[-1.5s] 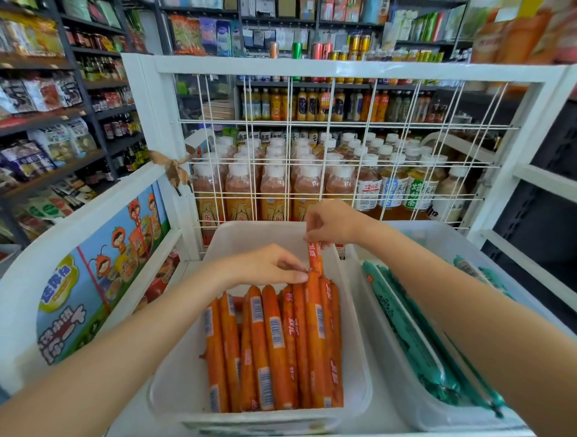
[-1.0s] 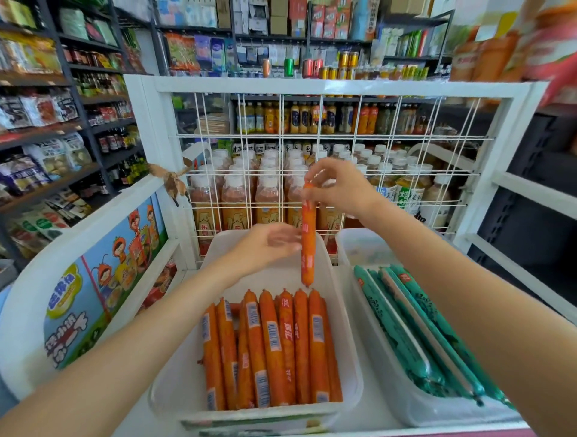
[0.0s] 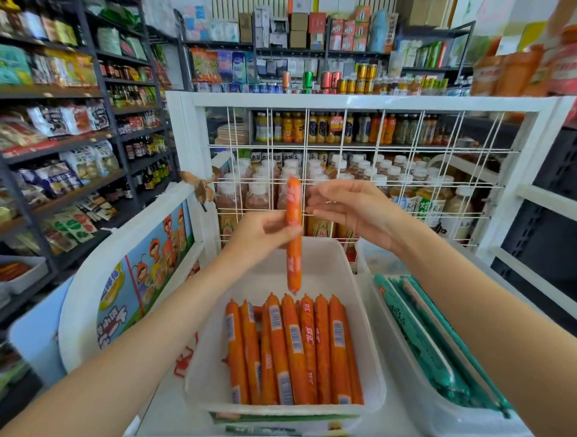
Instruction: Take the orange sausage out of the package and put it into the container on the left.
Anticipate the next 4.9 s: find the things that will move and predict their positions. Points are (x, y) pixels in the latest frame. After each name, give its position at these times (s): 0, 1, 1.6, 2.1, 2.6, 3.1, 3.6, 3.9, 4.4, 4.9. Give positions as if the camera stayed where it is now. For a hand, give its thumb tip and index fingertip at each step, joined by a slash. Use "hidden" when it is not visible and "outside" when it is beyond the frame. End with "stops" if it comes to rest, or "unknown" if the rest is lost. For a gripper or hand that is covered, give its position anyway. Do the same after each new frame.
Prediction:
orange sausage: (294, 234) (349, 338) stops
orange sausage: hidden hidden (264, 254) (270, 253) (272, 249) (263, 225) (277, 234) (284, 267) (301, 355) (301, 355)
left hand: (301, 227)/(306, 222) (243, 298)/(253, 286) (262, 268)/(266, 256) (283, 255)/(290, 248) (285, 248)/(292, 242) (262, 208)/(269, 211) (275, 210)/(285, 219) (288, 243)/(292, 252) (227, 310)/(247, 294) (257, 279)/(271, 279)
right hand: (315, 194)/(304, 193) (258, 296)/(259, 293) (271, 240)/(268, 225) (285, 215)/(280, 221) (292, 213)/(284, 215) (289, 277)/(270, 222) (289, 285)/(276, 234) (306, 292)/(289, 271) (282, 279)/(267, 288) (252, 326)/(246, 328)

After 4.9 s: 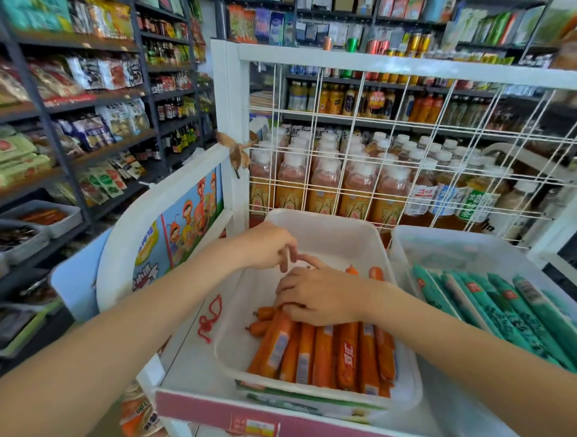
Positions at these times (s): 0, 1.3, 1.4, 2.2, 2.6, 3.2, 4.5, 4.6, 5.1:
pair of orange sausages: hidden (319, 220) (327, 221) (332, 257) (336, 253) (330, 231) (321, 187) (323, 189) (320, 186)
left hand: (286, 254)/(299, 256) (328, 222)/(330, 199) (339, 219)/(340, 204) (343, 244)/(349, 235) (347, 243)/(353, 233) (346, 231)/(346, 210) (314, 161)/(311, 164) (317, 161)/(314, 165) (319, 155)/(316, 163)
right hand: (279, 301)/(272, 302) (314, 192)/(329, 189) (316, 185)/(334, 182) (353, 206)/(345, 210) (361, 208)/(351, 210) (362, 207)/(350, 203) (345, 232)/(339, 197) (344, 227)/(340, 199) (335, 233)/(338, 198)

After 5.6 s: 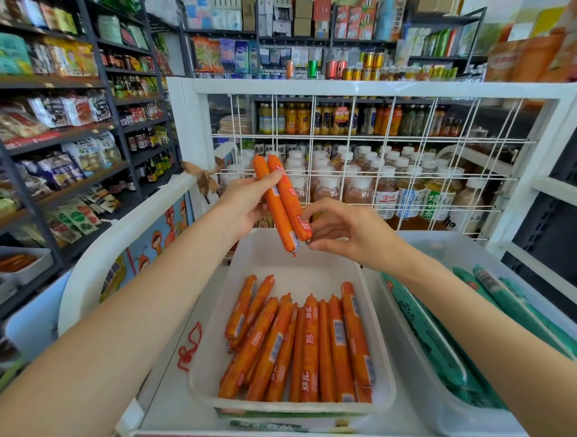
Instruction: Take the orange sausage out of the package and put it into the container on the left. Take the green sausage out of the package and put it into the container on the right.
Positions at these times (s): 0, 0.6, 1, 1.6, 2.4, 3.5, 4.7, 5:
pair of orange sausages: (283, 202) (285, 200) (287, 324) (285, 339) (291, 352) hidden hidden hidden
green sausage: hidden hidden hidden (409, 302) (416, 328) (483, 207) (446, 186) (444, 187)
left hand: (283, 172)/(279, 179) (285, 169)/(280, 176) (304, 293)/(293, 281) (300, 337)/(297, 298) (392, 283)/(394, 275) (471, 215)/(472, 184) (438, 169)/(420, 163) (437, 171)/(423, 162)
right hand: (308, 248)/(301, 217) (296, 250)/(300, 210) (324, 301)/(317, 283) (349, 382)/(309, 308) (398, 312)/(373, 275) (529, 180)/(514, 182) (472, 237)/(472, 193) (473, 238)/(464, 199)

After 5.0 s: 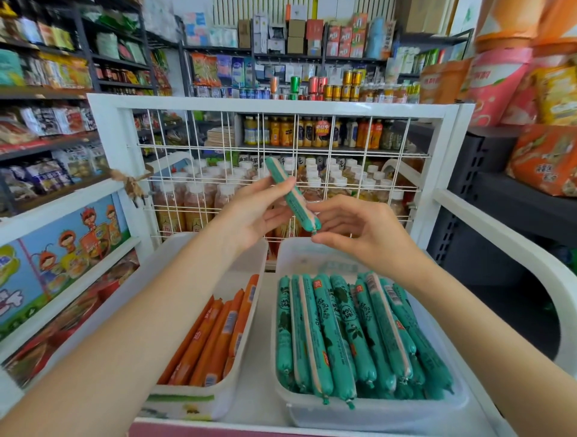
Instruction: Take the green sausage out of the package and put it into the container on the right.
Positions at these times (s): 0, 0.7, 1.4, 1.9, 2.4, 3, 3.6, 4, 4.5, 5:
green sausage: (292, 195) (302, 215) hidden hidden hidden hidden hidden hidden hidden hidden
green sausage: (313, 335) (313, 335) (313, 335) (315, 337) (321, 251) (315, 212) (291, 203) (291, 200) (309, 215) (331, 273)
left hand: (299, 181)/(296, 173) (307, 215)/(290, 197) (296, 278)/(302, 269) (293, 291)/(296, 281) (331, 241)/(336, 215) (312, 225)/(322, 188) (287, 184)/(289, 181) (287, 182)/(289, 176) (307, 219)/(306, 214) (290, 262)/(294, 258)
right hand: (310, 240)/(303, 206) (326, 242)/(328, 230) (355, 238)/(345, 237) (294, 288)/(291, 271) (331, 199)/(337, 186) (343, 188)/(332, 190) (311, 265)/(298, 210) (310, 251)/(299, 215) (344, 233)/(341, 224) (325, 249)/(322, 243)

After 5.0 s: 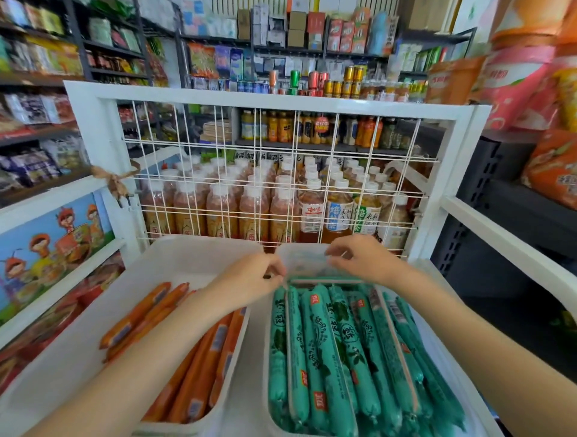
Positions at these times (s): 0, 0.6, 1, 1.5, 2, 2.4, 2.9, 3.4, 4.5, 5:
pair of green sausages: hidden (335, 355) (332, 344) (346, 262) (301, 256) (307, 253) (309, 240) (311, 234) (292, 202) (293, 192)
left hand: (286, 274)/(291, 268) (302, 287)/(309, 285) (311, 296)/(317, 292) (359, 248)/(365, 233) (324, 247)/(329, 221) (326, 248)/(329, 218) (326, 240)/(324, 212) (326, 233)/(323, 213) (307, 204)/(300, 189) (311, 200)/(302, 178)
right hand: (325, 259)/(321, 251) (310, 302)/(320, 290) (331, 294)/(339, 294) (333, 201)/(343, 191) (338, 198)/(330, 195) (358, 200)/(346, 205) (347, 201)/(336, 204) (353, 188)/(343, 190) (312, 257)/(307, 206) (326, 255)/(325, 221)

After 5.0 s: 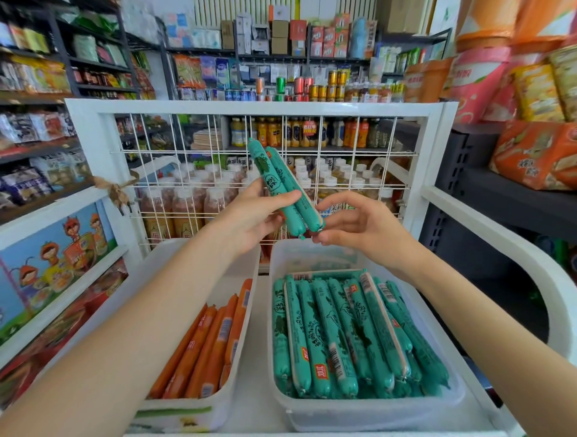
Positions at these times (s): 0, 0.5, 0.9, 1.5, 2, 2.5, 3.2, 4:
pair of green sausages: (285, 188) (284, 187) (284, 189) (294, 196) (297, 195) (340, 231) (330, 271) (333, 267)
green sausage: (368, 335) (368, 335) (368, 335) (368, 335) (368, 335) (368, 335) (368, 335) (335, 220)
left hand: (301, 194)/(293, 176) (299, 189)/(296, 174) (302, 189)/(294, 178) (308, 196)/(299, 181) (309, 197)/(301, 186) (305, 258)/(303, 252) (319, 278)/(322, 268) (334, 243)/(327, 222)
right hand: (317, 241)/(315, 211) (316, 233)/(315, 206) (304, 234)/(316, 204) (319, 241)/(321, 213) (322, 233)/(324, 215) (363, 225)/(359, 218) (346, 291)/(343, 274) (326, 213)/(327, 195)

